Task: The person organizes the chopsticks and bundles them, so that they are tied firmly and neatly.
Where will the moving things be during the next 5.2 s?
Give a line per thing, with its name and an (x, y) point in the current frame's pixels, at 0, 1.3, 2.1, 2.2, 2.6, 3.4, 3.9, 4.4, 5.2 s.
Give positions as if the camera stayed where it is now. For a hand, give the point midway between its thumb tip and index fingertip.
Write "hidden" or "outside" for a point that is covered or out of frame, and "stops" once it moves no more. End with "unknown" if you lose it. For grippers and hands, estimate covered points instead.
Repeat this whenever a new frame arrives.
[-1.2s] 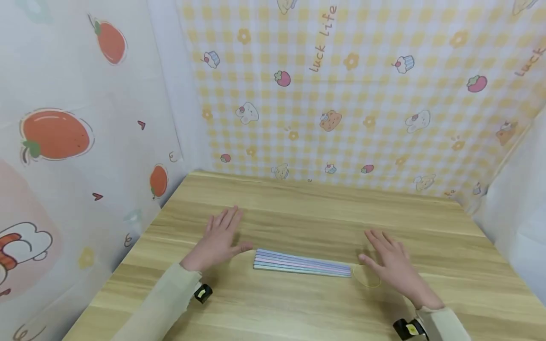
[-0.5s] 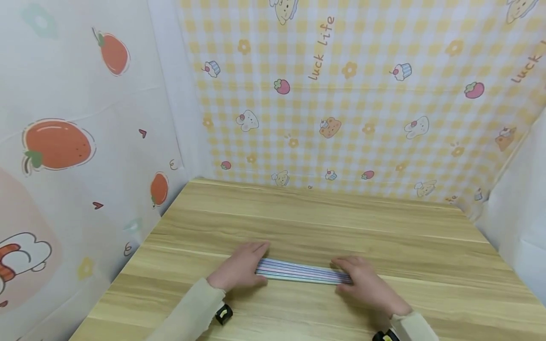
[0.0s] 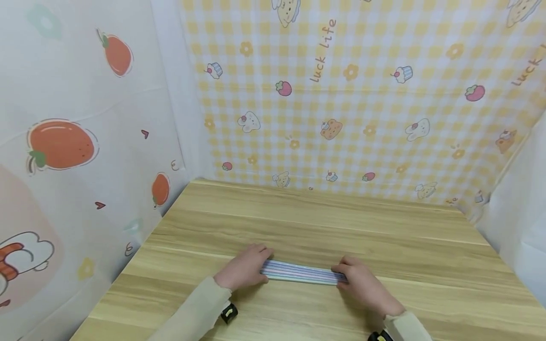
left hand: (268, 269) (267, 278) (264, 283) (264, 282) (265, 279) (274, 276) (271, 274) (274, 273) (278, 273)
right hand: (332, 279) (336, 283) (337, 284) (337, 284) (338, 283) (333, 280) (338, 261) (336, 253) (335, 249)

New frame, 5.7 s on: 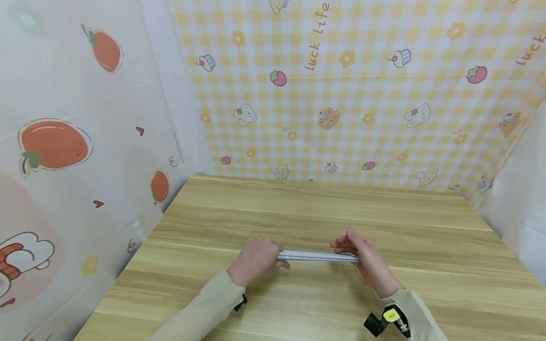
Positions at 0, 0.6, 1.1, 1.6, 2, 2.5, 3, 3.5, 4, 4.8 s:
yellow rubber band: hidden hidden hidden hidden (368, 275) (368, 275) (366, 272) (364, 255) (353, 260) (346, 261)
left hand: (277, 267) (274, 257) (275, 256) (269, 254) (267, 253) (266, 252) (267, 253) (268, 254) (269, 254) (267, 250)
right hand: (339, 238) (338, 238) (337, 237) (335, 236) (348, 238) (367, 281) (370, 281) (366, 259) (353, 258) (347, 275)

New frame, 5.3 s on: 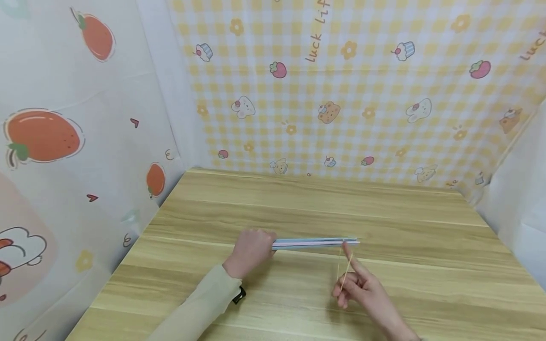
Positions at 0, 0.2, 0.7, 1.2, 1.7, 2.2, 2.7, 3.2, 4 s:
yellow rubber band: (346, 262) (347, 260) (357, 252) (351, 254) (348, 251) (342, 256) (342, 256) (349, 253) (350, 254)
right hand: (340, 264) (348, 260) (360, 248) (347, 252) (356, 254) (340, 285) (341, 266) (351, 255) (352, 251)

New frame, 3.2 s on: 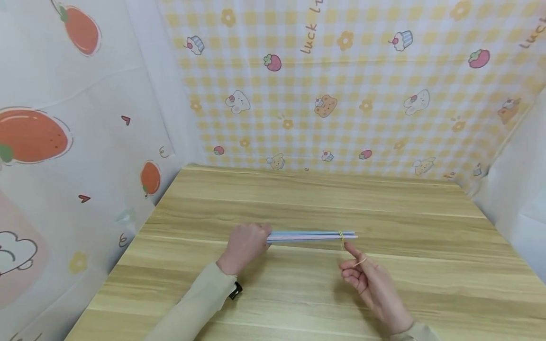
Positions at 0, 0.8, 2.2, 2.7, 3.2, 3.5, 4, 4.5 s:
bundle of pastel chopsticks: (301, 236) (304, 245) (307, 247) stops
yellow rubber band: (347, 249) (348, 250) (343, 250) (341, 249) (339, 247) stops
right hand: (349, 251) (349, 248) (337, 252) (332, 252) (343, 250) (341, 252) (332, 248) (331, 249)

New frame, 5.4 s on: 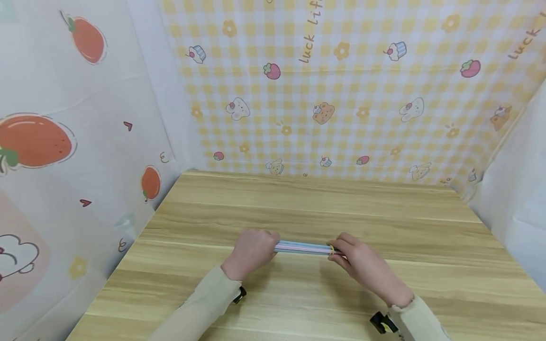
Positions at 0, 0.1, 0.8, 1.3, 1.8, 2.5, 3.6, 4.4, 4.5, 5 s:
yellow rubber band: (332, 250) (331, 250) (330, 253) (331, 251) (327, 250) (324, 250) (319, 250) stops
right hand: (327, 255) (326, 255) (315, 254) (329, 258) (322, 252) (311, 251) (312, 250) (317, 253) (318, 255) (311, 252)

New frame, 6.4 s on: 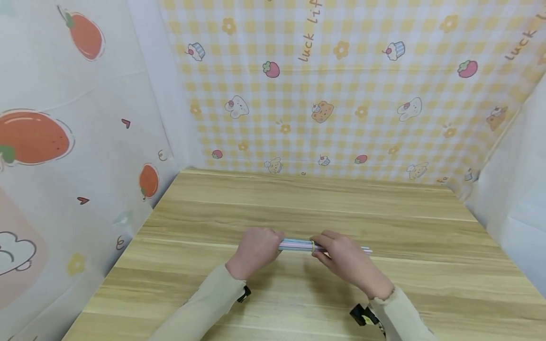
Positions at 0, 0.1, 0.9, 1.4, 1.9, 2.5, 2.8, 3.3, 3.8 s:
bundle of pastel chopsticks: (312, 246) (313, 247) (314, 247) (313, 247) (315, 247) (313, 246) (310, 249) (306, 251) (304, 254)
left hand: (272, 246) (273, 246) (276, 246) (274, 247) (276, 245) (277, 248) (281, 253) (281, 257) (281, 259)
right hand: (309, 251) (307, 251) (301, 246) (308, 249) (296, 248) (297, 246) (303, 248) (312, 257) (313, 262)

